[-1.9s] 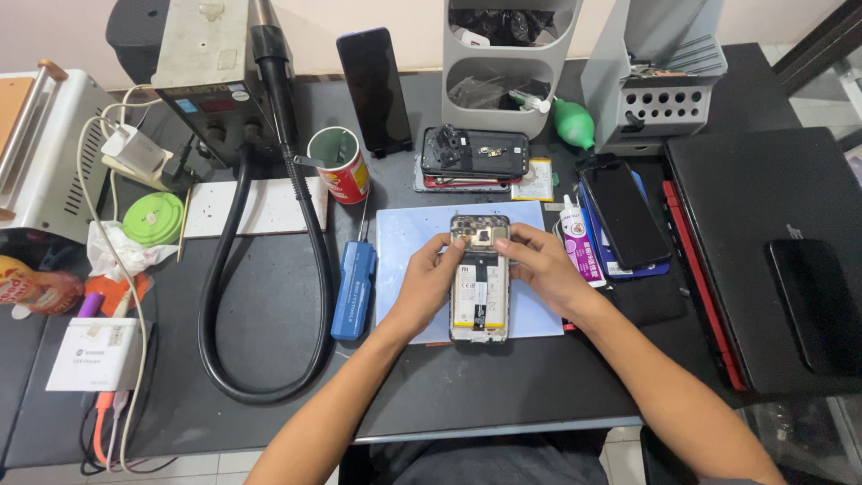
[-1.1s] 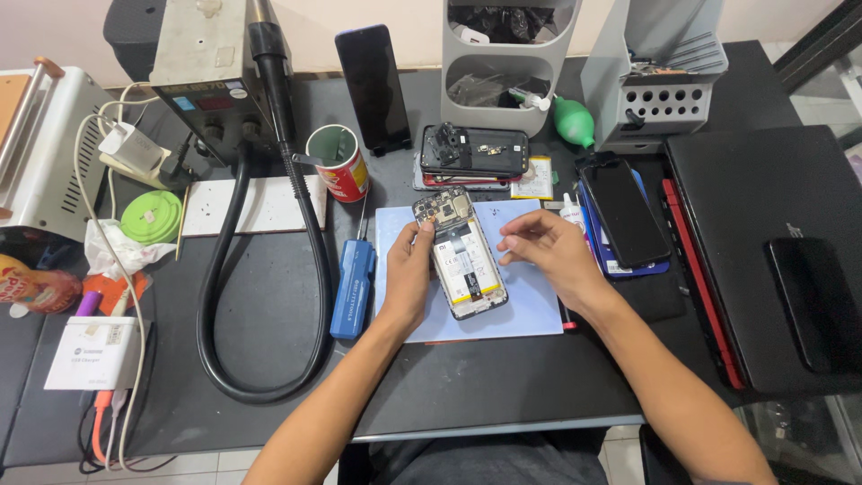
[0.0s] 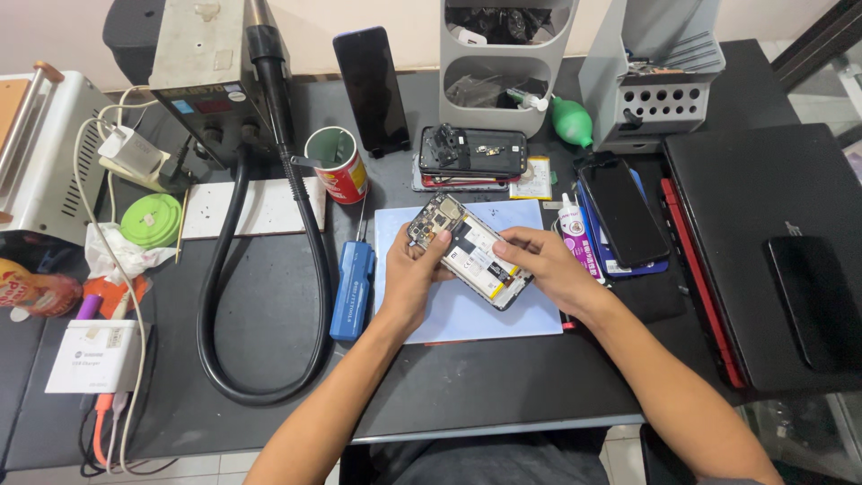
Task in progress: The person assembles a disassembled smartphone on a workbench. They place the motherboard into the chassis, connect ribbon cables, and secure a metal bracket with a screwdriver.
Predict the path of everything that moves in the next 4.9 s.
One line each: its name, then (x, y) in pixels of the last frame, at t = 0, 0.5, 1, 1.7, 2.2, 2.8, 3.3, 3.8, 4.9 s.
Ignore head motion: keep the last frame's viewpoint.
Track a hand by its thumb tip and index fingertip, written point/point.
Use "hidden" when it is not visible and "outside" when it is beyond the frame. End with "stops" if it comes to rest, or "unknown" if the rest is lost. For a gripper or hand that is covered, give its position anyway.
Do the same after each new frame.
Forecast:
open smartphone chassis with battery: (470, 252) (471, 244) (468, 241) (462, 238) (486, 256) (473, 277) (462, 274) (459, 290) (453, 301)
small charging circuit board: (488, 151) (488, 151) (488, 151) (488, 151) (488, 151) (488, 151) (501, 149) (495, 226) (510, 236)
left hand: (447, 233)/(442, 222) (460, 245)/(446, 214) (457, 242)/(440, 214) (450, 239)/(434, 214) (410, 214)/(450, 226) (467, 265)/(473, 261) (455, 258)/(463, 249) (453, 271)/(461, 260) (468, 249)/(467, 275)
right hand: (497, 247)/(485, 248) (502, 239)/(485, 239) (491, 266)/(487, 233) (518, 248)/(487, 229) (530, 244)/(512, 224) (502, 168)/(502, 160) (491, 146)/(497, 143) (503, 237)/(510, 230) (517, 231)/(511, 213)

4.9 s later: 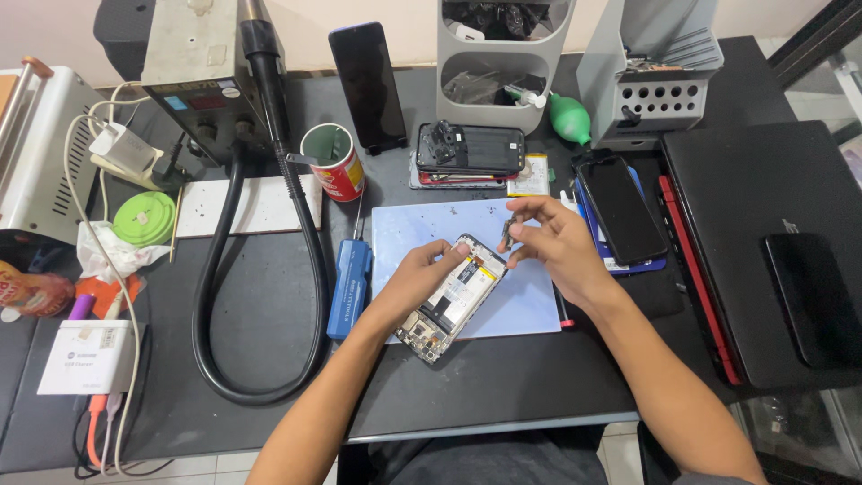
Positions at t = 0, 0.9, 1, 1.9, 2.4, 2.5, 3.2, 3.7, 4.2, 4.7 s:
small charging circuit board: (508, 233) (477, 248) (477, 247) (479, 241) (477, 243) (477, 243) (477, 248) stops
left hand: (465, 247)/(464, 273) (464, 248)/(466, 272) (465, 246)/(465, 270) (463, 244)/(463, 268) (463, 244)/(463, 269) (463, 244)/(463, 268) (464, 247)/(464, 270) (465, 258)/(468, 264) (471, 257)/(465, 273) (475, 262)/(472, 271)
right hand: (514, 229)/(508, 210) (483, 249)/(490, 239) (483, 249)/(487, 240) (489, 248)/(488, 235) (485, 251)/(487, 237) (484, 251)/(487, 241) (485, 255)/(483, 244) (482, 260)/(479, 243) stops

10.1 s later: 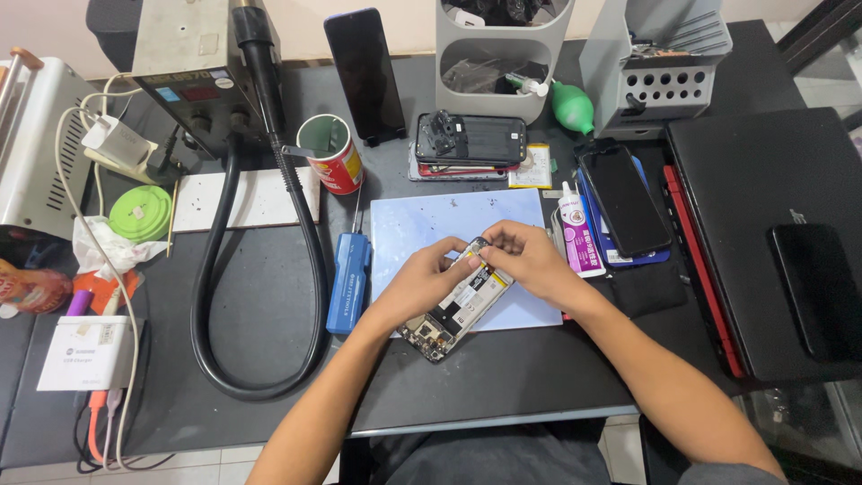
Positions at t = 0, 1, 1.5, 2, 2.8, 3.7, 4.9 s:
open smartphone chassis with battery: (457, 300) (447, 296) (445, 305) (442, 309) (435, 310) (434, 312) (440, 296)
small charging circuit board: (481, 248) (482, 249) (486, 265) (486, 275) (482, 275) (480, 283) (491, 264)
left hand: (476, 262)/(474, 262) (464, 260)/(465, 230) (466, 264)/(471, 238) (467, 268)/(473, 245) (465, 274)/(472, 259) (467, 269)/(470, 281) (402, 215)/(428, 215)
right hand: (477, 250)/(472, 247) (504, 238)/(483, 230) (492, 276)/(481, 256) (499, 272)/(480, 262) (486, 276)/(481, 259) (490, 276)/(478, 265) (493, 269)/(492, 254)

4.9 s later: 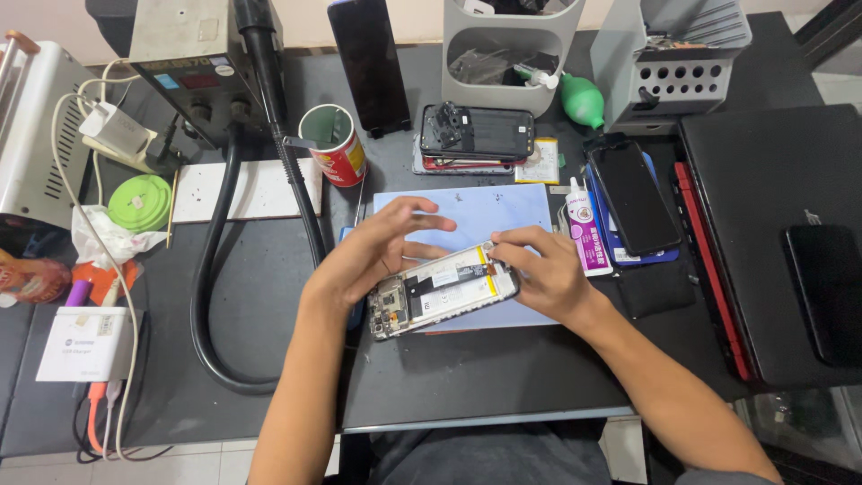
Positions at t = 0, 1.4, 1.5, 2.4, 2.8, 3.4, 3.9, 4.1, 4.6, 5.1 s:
open smartphone chassis with battery: (443, 291) (444, 233) (444, 235) (447, 235) (448, 238) (449, 237) (448, 237) (446, 235) (452, 238) (455, 238)
small charging circuit board: (496, 260) (463, 282) (463, 283) (462, 282) (462, 282) (465, 281) (462, 280) (462, 282) (469, 294) (471, 294)
left hand: (406, 209)/(432, 209) (419, 205)/(472, 222) (420, 206)/(470, 222) (428, 206)/(480, 234) (431, 209)/(475, 228) (435, 208)/(477, 229) (436, 207)/(479, 229) (434, 208)/(477, 228) (451, 222)/(479, 235) (448, 213)/(482, 235)
right hand: (497, 264)/(497, 250) (476, 286)/(478, 271) (477, 287)/(478, 271) (477, 291)/(481, 277) (476, 286)/(479, 277) (477, 286)/(485, 270) (477, 282)/(477, 275) (474, 286)/(476, 277) (523, 226)/(522, 215) (519, 176)/(513, 189)

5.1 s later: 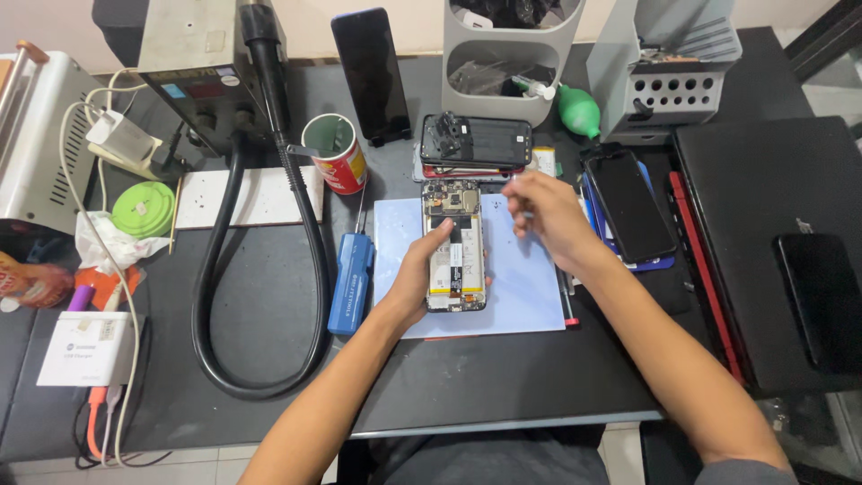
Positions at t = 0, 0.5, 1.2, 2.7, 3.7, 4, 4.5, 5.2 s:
open smartphone chassis with battery: (454, 245) (447, 243) (452, 227) (449, 218) (447, 212) (452, 193) (449, 181) (445, 217)
small charging circuit board: (470, 300) (466, 295) (480, 269) hidden hidden hidden hidden hidden
small black speaker cover: (458, 128) (462, 127) (505, 234) (478, 264) (479, 262) (472, 247) (461, 236) (460, 271)
left hand: (448, 221)/(481, 242) (436, 219)/(471, 229) (445, 247)/(457, 208) (464, 276)/(456, 204) (468, 270)/(444, 203) (447, 230)/(464, 208) (502, 271)/(522, 295) (451, 234)/(447, 203)
right hand: (518, 184)/(511, 197) (447, 137)/(469, 110) (511, 237)/(510, 215) (496, 253)/(497, 245) (494, 246)/(482, 249) (495, 226)/(484, 230) (488, 224)/(479, 223) (482, 259)/(478, 255)

